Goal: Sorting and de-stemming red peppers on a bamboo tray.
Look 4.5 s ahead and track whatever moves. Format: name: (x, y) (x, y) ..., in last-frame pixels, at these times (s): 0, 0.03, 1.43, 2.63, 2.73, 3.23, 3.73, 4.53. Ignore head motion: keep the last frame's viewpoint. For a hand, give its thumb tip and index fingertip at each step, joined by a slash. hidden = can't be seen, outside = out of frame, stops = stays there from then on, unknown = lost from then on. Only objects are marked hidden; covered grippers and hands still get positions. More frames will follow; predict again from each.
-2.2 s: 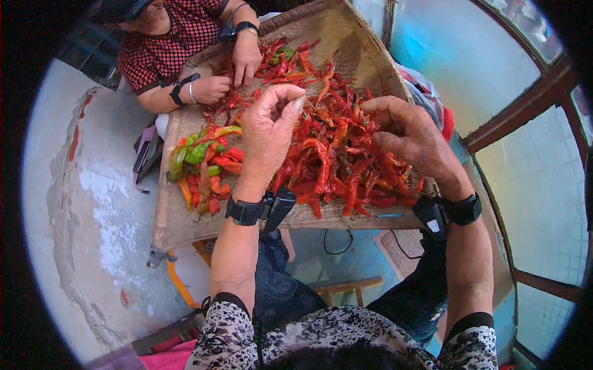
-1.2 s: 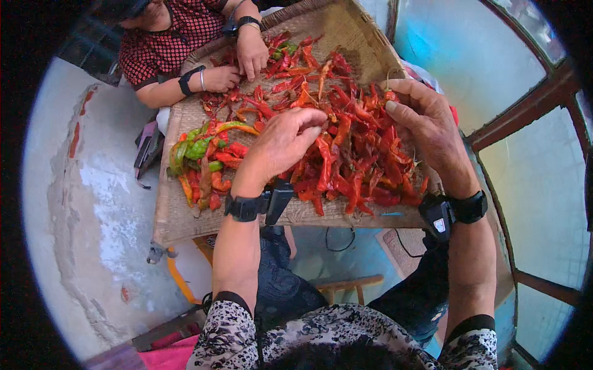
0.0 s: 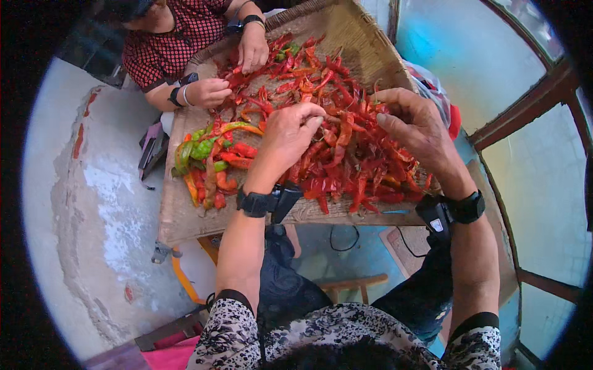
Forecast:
left hand: (322, 124)/(318, 119) (319, 122)/(317, 117) (336, 114)/(327, 107) (317, 108)/(322, 93) (308, 90)/(302, 82) (287, 83)/(286, 85) (315, 102)/(296, 78) (308, 47)/(308, 46)
right hand: (380, 117)/(377, 102) (381, 117)/(378, 102) (380, 121)/(376, 106) (368, 161)/(358, 147) (369, 158)/(361, 148) (368, 159)/(361, 148) (370, 162)/(361, 151) (369, 164)/(360, 152)

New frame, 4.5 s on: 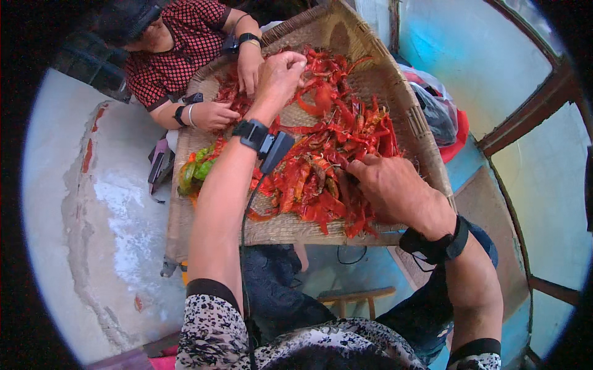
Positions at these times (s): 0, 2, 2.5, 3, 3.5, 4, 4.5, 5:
long orange-red pepper with green cap: hidden hidden hidden hidden (286, 128) (341, 172) (326, 126) (324, 128)
left hand: (302, 62)/(303, 61) (290, 77)/(288, 71) (331, 94)/(318, 84) (320, 133)/(316, 124) (275, 134)/(275, 126) (328, 163)/(331, 156) (323, 135)/(311, 124) (310, 132)/(306, 124)
right hand: (368, 182)/(358, 170) (370, 188)/(361, 175) (366, 186)/(360, 177) (395, 146)/(396, 138) (380, 139)/(367, 125) (351, 179)/(343, 166) (366, 160)/(363, 147) (358, 157)/(355, 142)

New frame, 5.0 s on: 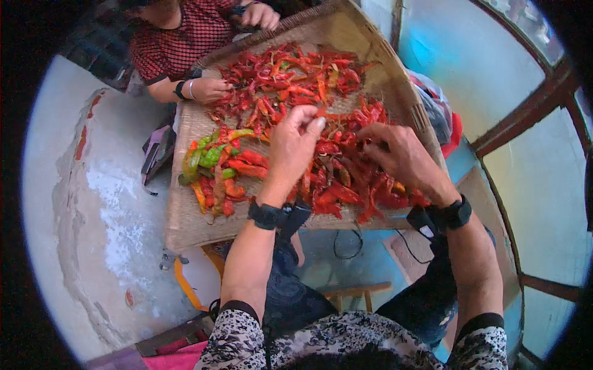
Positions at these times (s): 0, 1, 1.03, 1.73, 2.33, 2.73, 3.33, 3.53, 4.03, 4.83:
flat dark red dried pepper: hidden hidden hidden hidden (319, 120) (336, 142) (352, 43) stops
broad wrinkled red pepper: hidden hidden hidden hidden hidden hidden hidden hidden (338, 144) (350, 151)
left hand: (323, 122)/(318, 115) (348, 149)/(343, 138) (344, 145)/(337, 135) (349, 159)/(353, 153) (304, 111)/(302, 107) (317, 118)/(316, 112) (383, 112)/(360, 90) (371, 112)/(359, 85) (334, 144)/(326, 130) (330, 160)/(331, 145)
right hand: (368, 148)/(365, 134) (377, 130)/(374, 121) (380, 125)/(378, 114) (383, 119)/(380, 108) (363, 223)/(351, 214) (366, 196)/(367, 192) (367, 193)/(365, 189) (368, 190)/(365, 187) (376, 175)/(373, 167) (388, 150)/(379, 138)

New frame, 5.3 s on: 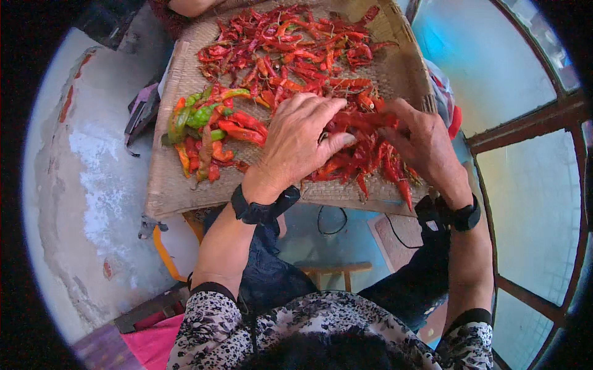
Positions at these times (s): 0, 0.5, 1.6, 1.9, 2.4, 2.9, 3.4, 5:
broad wrinkled red pepper: (359, 121) (355, 121) (325, 87) (319, 72) (317, 37) hidden hidden hidden
left hand: (346, 139)/(340, 96) (337, 124)/(335, 121) (318, 93)/(317, 91) (317, 90)/(317, 91) (317, 43)/(317, 47) (332, 89)/(332, 80) (333, 80)/(330, 71) (315, 106)/(314, 98)
right hand: (387, 132)/(385, 114) (385, 121)/(384, 99) (387, 120)/(391, 84) (355, 152)/(339, 127) (359, 153)/(350, 135) (356, 153)/(350, 141) (361, 151)/(353, 135) (377, 136)/(374, 128)

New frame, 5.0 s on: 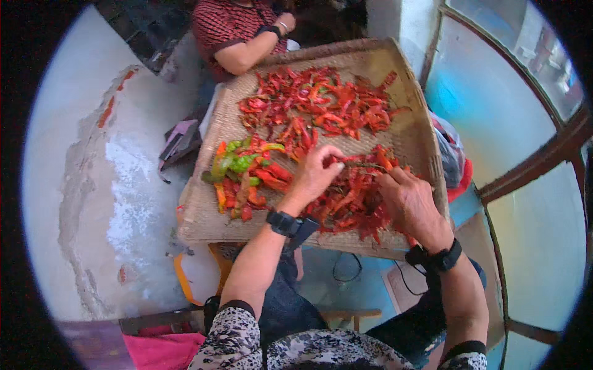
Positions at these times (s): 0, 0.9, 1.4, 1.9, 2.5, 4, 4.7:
smooth tapered red pepper: hidden (385, 160) (379, 161) (378, 161) (377, 177) hidden hidden
short shriveled red pepper: hidden hidden hidden hidden hidden (356, 166) (367, 183)
left hand: (340, 166)/(339, 158) (355, 176)/(361, 161) (346, 162)/(347, 153) (333, 128)/(315, 102) (371, 178)/(375, 168) (356, 172)/(361, 156) (379, 185)/(377, 172)
right hand: (389, 193)/(387, 186) (409, 167)/(410, 165) (399, 175)/(401, 174) (393, 173)/(397, 173) (384, 185)/(388, 184) (386, 185)/(385, 181) (376, 187)/(378, 177)

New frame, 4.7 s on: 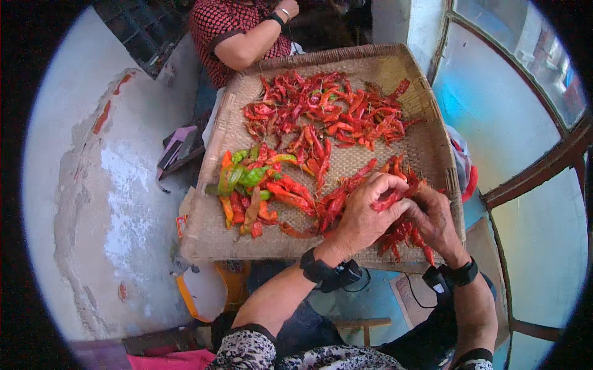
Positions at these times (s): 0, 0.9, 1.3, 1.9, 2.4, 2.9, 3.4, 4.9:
short shriveled red pepper: (389, 199) (416, 173) hidden hidden hidden hidden hidden hidden
plump bright red pepper: hidden hidden hidden hidden hidden (340, 168) (385, 179) (214, 214)
left hand: (402, 201)/(400, 187) (421, 188)/(422, 179) (360, 166)/(353, 159) (339, 114)/(331, 104) (340, 208)/(337, 181) (345, 182)/(337, 158) (369, 186)/(370, 165) (282, 214)/(280, 191)
right hand: (399, 203)/(399, 192) (423, 196)/(420, 192) (429, 185)/(425, 180) (424, 188)/(421, 182) (421, 193)/(419, 186) (419, 197)/(419, 189) (410, 189)/(414, 168) (409, 198)/(405, 185)

